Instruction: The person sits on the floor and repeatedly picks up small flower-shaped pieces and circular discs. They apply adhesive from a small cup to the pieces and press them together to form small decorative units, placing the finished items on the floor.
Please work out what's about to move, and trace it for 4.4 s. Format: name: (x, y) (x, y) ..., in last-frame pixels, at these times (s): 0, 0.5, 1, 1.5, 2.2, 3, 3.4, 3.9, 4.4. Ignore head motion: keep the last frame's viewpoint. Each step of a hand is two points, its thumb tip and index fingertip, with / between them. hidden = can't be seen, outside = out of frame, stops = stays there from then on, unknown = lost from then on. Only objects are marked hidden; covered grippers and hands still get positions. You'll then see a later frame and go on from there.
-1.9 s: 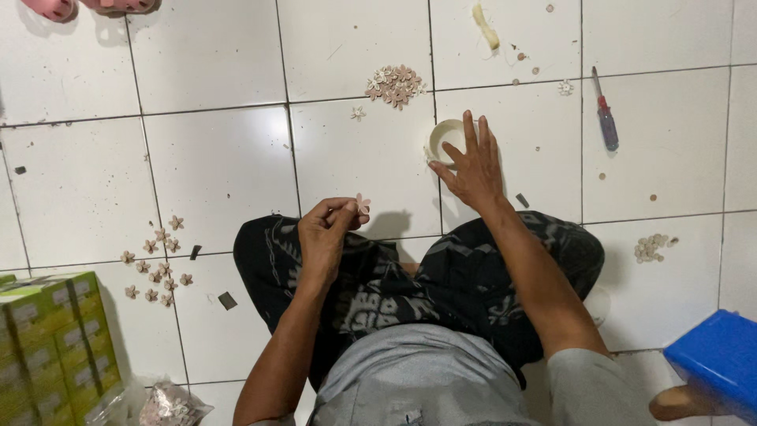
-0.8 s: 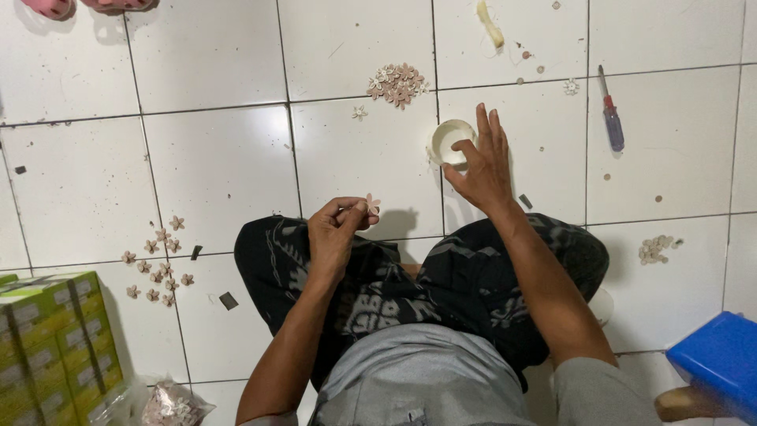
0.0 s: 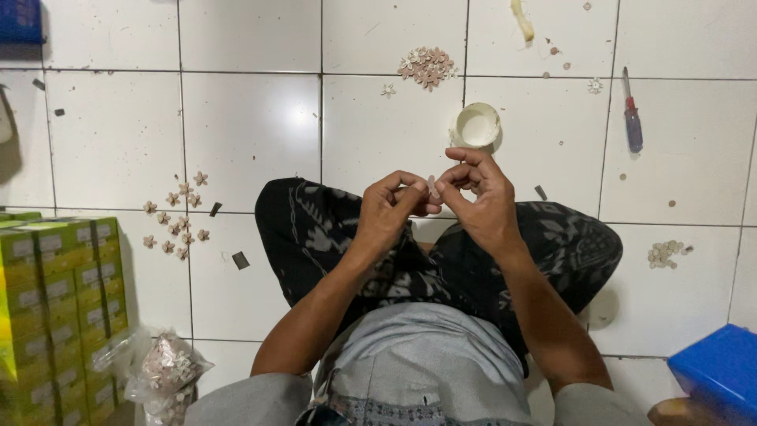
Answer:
pink flower-shaped piece: (432, 189) (441, 181) (441, 178) (435, 179) (409, 177) (485, 175) (486, 177) (466, 181) (484, 185)
small round disc: hidden hidden hidden hidden hidden hidden (673, 288) (689, 295) (601, 214)
left hand: (419, 184)/(428, 189) (424, 182)/(439, 181) (427, 182)/(441, 178) (420, 176)/(435, 177) (398, 174)/(407, 180) (479, 166)/(479, 175) (481, 166)/(481, 178) (458, 173)/(460, 180) (471, 178)/(481, 184)
right hand: (440, 182)/(448, 150) (445, 198)/(443, 187) (443, 197)/(440, 183) (444, 194)/(452, 181) (526, 202)/(544, 184) (668, 271)/(702, 261) (673, 283)/(703, 286) (705, 299)/(725, 300) (606, 215)/(646, 193)

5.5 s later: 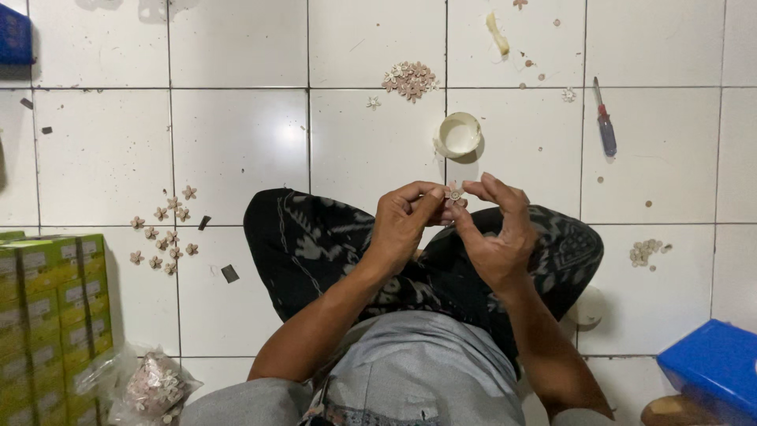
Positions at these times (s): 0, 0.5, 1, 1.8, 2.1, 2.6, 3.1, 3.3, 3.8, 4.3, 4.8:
pink flower-shaped piece: (454, 194) (452, 199) (448, 204) (449, 210) (452, 214) (450, 221) (453, 219) (452, 217) (447, 218) (451, 218) (454, 220)
small round disc: (455, 194) (454, 199) (448, 205) (447, 212) (447, 215) hidden hidden hidden (444, 218) stops
left hand: (437, 189)/(452, 191) (440, 194)/(456, 197) (433, 203)/(447, 203) (440, 215)/(440, 216) (438, 212)/(437, 213) (436, 218)/(437, 219) (434, 218)/(435, 221) (434, 217)/(435, 220) (424, 207)/(433, 215) (431, 206)/(442, 211) (436, 212)/(438, 218)
right hand: (457, 207)/(488, 176) (454, 209)/(480, 180) (462, 201)/(474, 171) (453, 213)/(468, 180) (457, 213)/(471, 181) (452, 217)/(466, 186) (454, 218)/(465, 189) (449, 221)/(463, 189) (457, 214)/(469, 186) (459, 215)/(474, 188) (466, 214)/(478, 190)

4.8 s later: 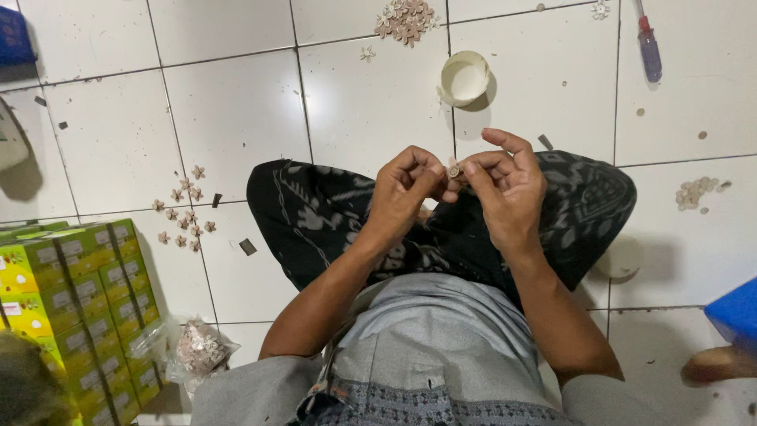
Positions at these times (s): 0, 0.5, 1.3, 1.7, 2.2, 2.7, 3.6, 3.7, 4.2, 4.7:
pink flower-shaped piece: (454, 172) (450, 176) (237, 164) (227, 175) (216, 186) (207, 196) (205, 204) stops
left hand: (438, 165)/(442, 171) (442, 172)/(445, 176) (232, 170)/(239, 168) (198, 200)/(203, 197) (200, 197)/(207, 196) (204, 203)/(209, 209) (269, 139)/(284, 162) (313, 141)/(319, 151) (374, 89)/(364, 70) (377, 48)/(375, 51)
right hand: (471, 164)/(484, 134) (456, 174)/(471, 133) (469, 141)/(483, 110) (459, 136)/(471, 108) (440, 141)/(448, 116) (436, 144)/(442, 116) (425, 183)/(430, 164) (428, 180)/(432, 156) (479, 163)/(489, 132) (495, 156)/(501, 135)

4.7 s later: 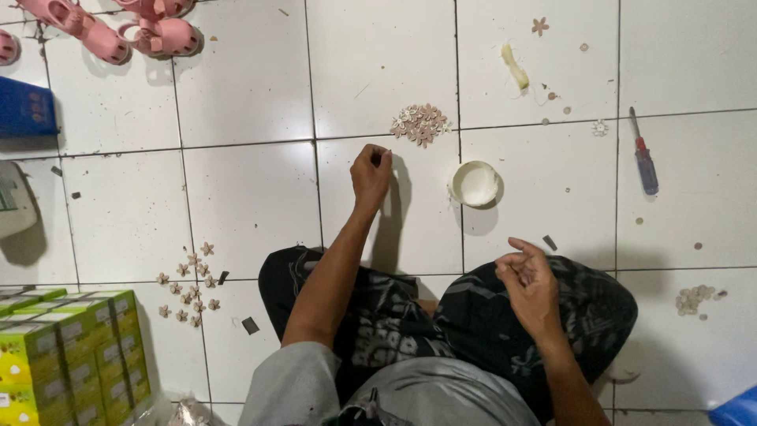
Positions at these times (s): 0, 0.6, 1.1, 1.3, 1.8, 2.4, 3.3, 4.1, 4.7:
pink flower-shaped piece: (377, 155) (432, 246) (437, 265) (415, 251) (390, 242) (392, 242) (445, 268) (451, 277) (448, 276)
left hand: (391, 150)/(389, 152) (421, 250)/(426, 243) (432, 265)/(434, 264) (414, 251)/(417, 249) (382, 239)/(385, 235) (382, 242)/(387, 239) (435, 270)/(444, 265) (433, 280)/(452, 275) (432, 277)/(449, 274)
right hand: (502, 264)/(508, 243) (437, 254)/(453, 219) (447, 266)/(459, 233) (471, 214)/(487, 186) (455, 205)/(471, 186) (458, 209)/(475, 193) (452, 268)/(461, 238) (456, 297)/(448, 292) (454, 295)/(451, 292)

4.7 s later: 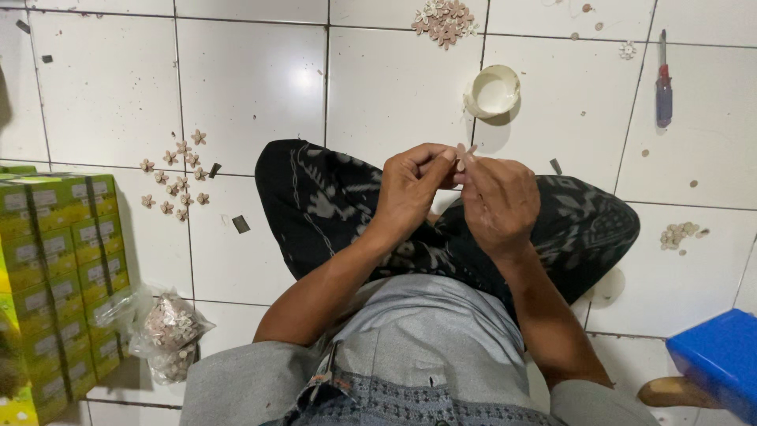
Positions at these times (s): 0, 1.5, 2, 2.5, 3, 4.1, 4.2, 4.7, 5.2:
pink flower-shaped piece: (465, 154) (427, 140) (444, 141) (441, 145) (423, 144) (522, 170) (520, 170) (494, 164) (471, 160)
small round disc: (683, 252) (683, 252) (683, 252) (683, 252) (683, 252) hidden hidden (705, 267) (730, 228)
left hand: (450, 151)/(465, 155) (414, 136)/(426, 143) (430, 141)/(441, 144) (430, 147)/(440, 148) (413, 140)/(417, 145) (518, 162)/(518, 171) (515, 161)/(516, 171) (490, 156)/(490, 165) (461, 154)/(466, 161)
right hand: (469, 171)/(471, 158) (477, 114)/(495, 104) (452, 162)/(448, 142) (447, 166)/(442, 143) (585, 210)/(611, 198) (671, 255)/(704, 246) (664, 255)/(696, 246) (708, 271)/(726, 273) (721, 232)/outside

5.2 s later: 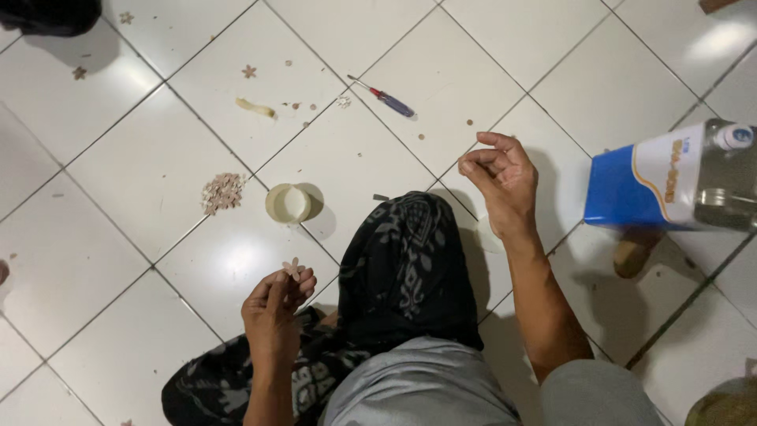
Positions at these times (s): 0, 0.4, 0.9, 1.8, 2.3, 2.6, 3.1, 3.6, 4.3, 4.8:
pink flower-shaped piece: (293, 269) (286, 274) (271, 280) (277, 283) (280, 285) (279, 290) (289, 286) stops
small round disc: (462, 161) (367, 211) (292, 264) (295, 275) (274, 292) (278, 291) (288, 288) stops
left hand: (279, 274)/(293, 271) (272, 280)/(289, 273) (257, 290)/(276, 279) (263, 293)/(280, 283) (266, 293)/(284, 280) (269, 293)/(286, 280) (279, 295)/(294, 284) (282, 298)/(292, 288) (279, 297)/(290, 293) (288, 296)/(297, 291)
right hand: (466, 164)/(480, 136) (368, 205)/(372, 168) (299, 266)/(292, 237) (298, 273)/(290, 243) (281, 282)/(272, 251) (286, 282)/(277, 254) (293, 277)/(283, 246) (289, 287)/(279, 247) (294, 279)/(286, 246) (297, 277)/(288, 245)

